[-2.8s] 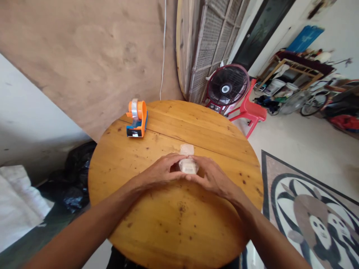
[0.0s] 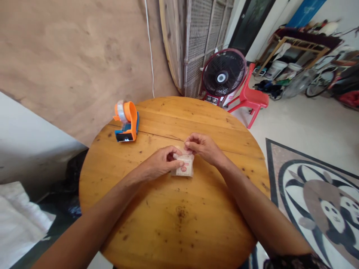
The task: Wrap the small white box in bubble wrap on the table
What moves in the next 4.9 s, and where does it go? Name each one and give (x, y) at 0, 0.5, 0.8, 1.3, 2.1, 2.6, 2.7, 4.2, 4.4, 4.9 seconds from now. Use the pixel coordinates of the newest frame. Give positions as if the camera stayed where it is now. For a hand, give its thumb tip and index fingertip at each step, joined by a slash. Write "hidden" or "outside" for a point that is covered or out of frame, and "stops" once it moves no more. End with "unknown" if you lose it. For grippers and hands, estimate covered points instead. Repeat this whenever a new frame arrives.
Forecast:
sheet of bubble wrap: (183, 164) (182, 163) (182, 164) (180, 167) (177, 168) (181, 166) (183, 166) (185, 171) stops
left hand: (185, 164)/(183, 158) (185, 159)/(186, 152) (185, 158)/(185, 158) (179, 160)/(184, 158) (179, 159)/(183, 161) (179, 160)/(183, 158) (178, 161)/(182, 157) (181, 182)/(183, 153) (176, 183)/(175, 166) (177, 182)/(174, 172)
right hand: (186, 145)/(187, 146) (185, 149)/(184, 151) (185, 152)/(184, 155) (184, 157)/(180, 161) (183, 175)/(179, 163) (183, 179)/(185, 148) (185, 175)/(186, 148) (194, 185)/(196, 148) (195, 185)/(195, 156) (191, 184)/(193, 163)

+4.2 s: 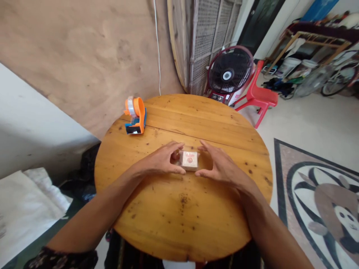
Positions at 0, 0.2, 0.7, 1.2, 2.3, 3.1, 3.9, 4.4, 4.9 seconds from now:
left hand: (184, 171)/(187, 145) (180, 171)/(179, 157) (180, 171)/(178, 162) (183, 165)/(187, 156) (184, 169)/(185, 147) unknown
right hand: (197, 174)/(199, 141) (198, 174)/(198, 149) (194, 173)/(196, 155) (194, 170)/(195, 153) (209, 172)/(210, 149) (193, 176)/(198, 153) (198, 177)/(198, 156) (213, 160)/(207, 159) (200, 161)/(197, 158)

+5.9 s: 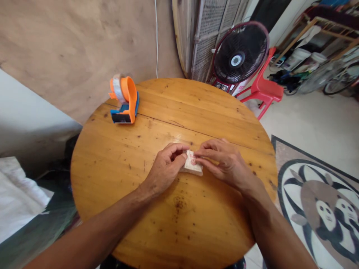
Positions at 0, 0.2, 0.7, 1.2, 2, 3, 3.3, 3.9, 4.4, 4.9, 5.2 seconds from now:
small white box with red logo: (192, 162) (193, 162) (194, 163) (194, 163) (194, 163) (194, 165) (195, 164) (197, 165) (200, 168) (200, 172) (193, 184)
sheet of bubble wrap: (192, 164) (192, 164) (193, 164) (193, 165) (193, 164) (193, 165) (194, 163) (195, 160) (200, 160) (201, 159) (201, 164)
left hand: (188, 154)/(191, 149) (187, 153)/(191, 151) (188, 155)/(192, 151) (188, 154)/(192, 151) (190, 156)/(191, 149) (193, 153)/(193, 155) (195, 160)/(191, 144) (196, 169)/(195, 138) (201, 180)/(200, 138) (203, 176)/(199, 162) (205, 186)/(195, 181)
right hand: (198, 159)/(195, 156) (197, 159)/(194, 157) (197, 155)/(195, 155) (198, 159)/(197, 160) (199, 153)/(199, 156) (198, 157)/(195, 150) (200, 153)/(199, 156) (208, 145)/(208, 150) (222, 137)/(221, 141) (227, 130)/(226, 134) (226, 127)/(223, 130)

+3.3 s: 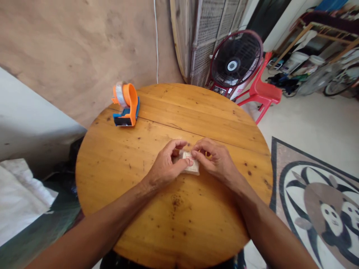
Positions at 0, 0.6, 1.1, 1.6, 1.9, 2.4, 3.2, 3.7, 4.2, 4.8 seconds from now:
small white box with red logo: (191, 163) (192, 163) (194, 166) (194, 169) (187, 180) (184, 182) (188, 168) stops
sheet of bubble wrap: (190, 163) (191, 160) (196, 160) (198, 159) (197, 164) (194, 165) (191, 161) (194, 165) (195, 160) (196, 155)
left hand: (191, 159)/(187, 144) (191, 168)/(191, 139) (197, 179)/(195, 139) (197, 174)/(194, 161) (199, 183)/(190, 178) (188, 159)/(191, 159) (187, 153)/(189, 146) (193, 162)/(198, 153) (191, 155)/(190, 141) (185, 150)/(186, 139)
right hand: (195, 153)/(194, 155) (201, 145)/(202, 150) (214, 137)/(214, 141) (219, 131)/(219, 135) (219, 128)/(217, 131) (214, 127)/(212, 131) (220, 126)/(218, 130) (190, 145)/(200, 141) (209, 136)/(207, 143) (212, 136)/(210, 134)

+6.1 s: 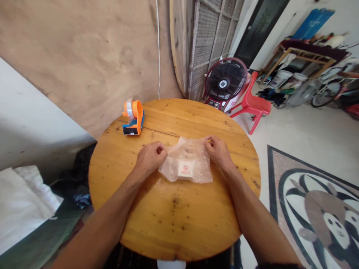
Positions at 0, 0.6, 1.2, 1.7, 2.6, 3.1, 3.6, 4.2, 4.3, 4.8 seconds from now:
sheet of bubble wrap: (187, 159) (186, 158) (185, 157) (184, 173) (181, 175) (180, 177) (181, 176) stops
left hand: (164, 151)/(164, 153) (165, 142)/(163, 149) (162, 145)/(161, 146) (169, 147)/(173, 144) (173, 163)/(190, 153) (179, 163)/(193, 154) unknown
right hand: (208, 143)/(205, 141) (208, 140)/(210, 149) (208, 141)/(209, 149) (207, 142)/(208, 149) (208, 140)/(211, 148) (213, 139)/(216, 145) (194, 183)/(175, 164) (199, 159)/(192, 147) (200, 162)/(192, 148) (200, 161)/(189, 148)

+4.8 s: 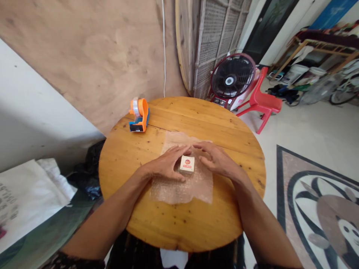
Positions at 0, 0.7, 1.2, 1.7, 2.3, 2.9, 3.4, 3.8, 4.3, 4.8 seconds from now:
small white box with red logo: (187, 165) (187, 165) (192, 160) (226, 156) (234, 164) stops
sheet of bubble wrap: (183, 170) (183, 171) (182, 172) (182, 169) (176, 168) (180, 169) stops
left hand: (186, 182)/(194, 146) (186, 182)/(192, 146) (186, 183)/(192, 147) (185, 184)/(190, 150) (183, 182)/(190, 152) (183, 181)/(190, 153) (176, 170)/(188, 152) (183, 181)/(189, 155) (183, 186)/(189, 155) (184, 186)/(188, 154)
right hand: (202, 158)/(192, 145) (190, 181)/(184, 153) (197, 168)/(189, 154) (226, 163)/(224, 150) (192, 176)/(181, 169) (192, 159)/(192, 149) (188, 163)/(194, 155) (192, 164)/(195, 153) (199, 160)/(198, 152) (197, 160)/(200, 152)

